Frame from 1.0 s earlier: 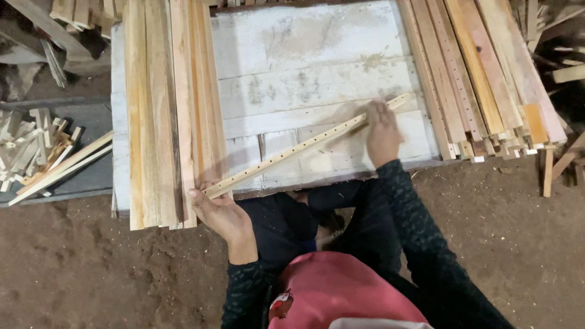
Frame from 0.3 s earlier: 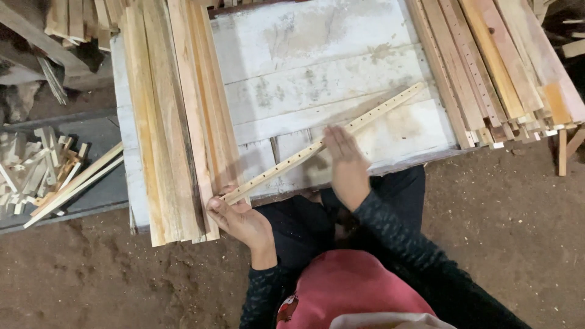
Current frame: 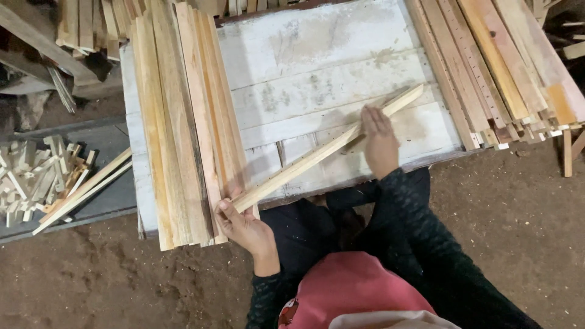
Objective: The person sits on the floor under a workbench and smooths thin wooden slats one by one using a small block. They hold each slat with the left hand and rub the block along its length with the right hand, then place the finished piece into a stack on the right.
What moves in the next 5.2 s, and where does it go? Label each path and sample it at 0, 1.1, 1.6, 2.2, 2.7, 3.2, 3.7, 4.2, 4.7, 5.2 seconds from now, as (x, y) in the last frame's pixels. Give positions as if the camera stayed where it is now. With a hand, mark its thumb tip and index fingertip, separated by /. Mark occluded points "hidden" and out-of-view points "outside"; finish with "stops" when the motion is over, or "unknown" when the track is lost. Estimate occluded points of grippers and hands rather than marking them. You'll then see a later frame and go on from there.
pale wooden slat with drilled holes: (327, 149) (315, 155) (313, 155) (320, 154) (315, 157) (315, 157) (303, 162) (307, 156) (314, 153) (317, 150)
brown sandpaper disc with holes: (369, 124) (391, 99) (387, 97) (362, 117) (339, 136) (352, 125) (386, 93) (390, 89) (349, 148) (346, 140)
left hand: (219, 202)/(225, 199) (213, 216)/(237, 226) (214, 216)/(238, 224) (209, 219)/(235, 229) (206, 222)/(233, 232) (208, 223)/(232, 234) (203, 223)/(228, 232) (211, 216)/(232, 223) (260, 212)/(245, 212) (276, 221)/(256, 214)
right hand: (371, 129)/(360, 113) (397, 103)/(390, 81) (393, 103)/(386, 79) (359, 130)/(352, 111) (339, 149)/(327, 130) (355, 137)/(344, 117) (386, 106)/(384, 83) (393, 89)/(392, 72) (352, 140)/(350, 133) (347, 133)/(348, 127)

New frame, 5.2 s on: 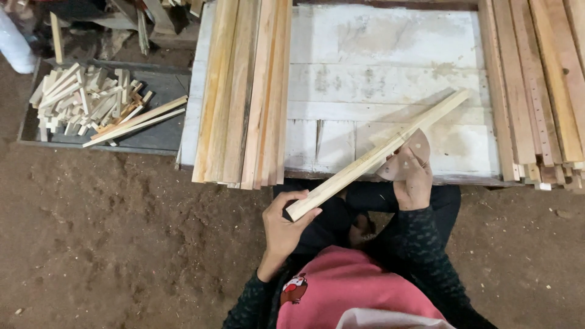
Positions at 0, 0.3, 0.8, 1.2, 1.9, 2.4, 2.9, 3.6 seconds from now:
pale wooden slat with drilled holes: (378, 155) (319, 91) (255, 73) (255, 73) (245, 79) stops
brown sandpaper disc with holes: (405, 155) (342, 79) (266, 45) (278, 52) outside outside outside (508, 169)
pinkish wooden slat with dark knot: (565, 69) (565, 69) (565, 69) (565, 69) (565, 69) (565, 69) outside (421, 143)
left hand: (321, 209)/(305, 197) (293, 183)/(283, 183) (259, 155)/(251, 155) (259, 161)/(246, 153) (462, 151)/(468, 151) (583, 128)/(565, 134) outside/(569, 125) (356, 192)/(365, 179)
right hand: (408, 149)/(410, 144) (329, 82)/(342, 76) (263, 56)/(264, 45) (278, 62)/(284, 45) (565, 163)/(580, 159) (576, 147)/outside (572, 146)/outside (521, 164)/(523, 147)

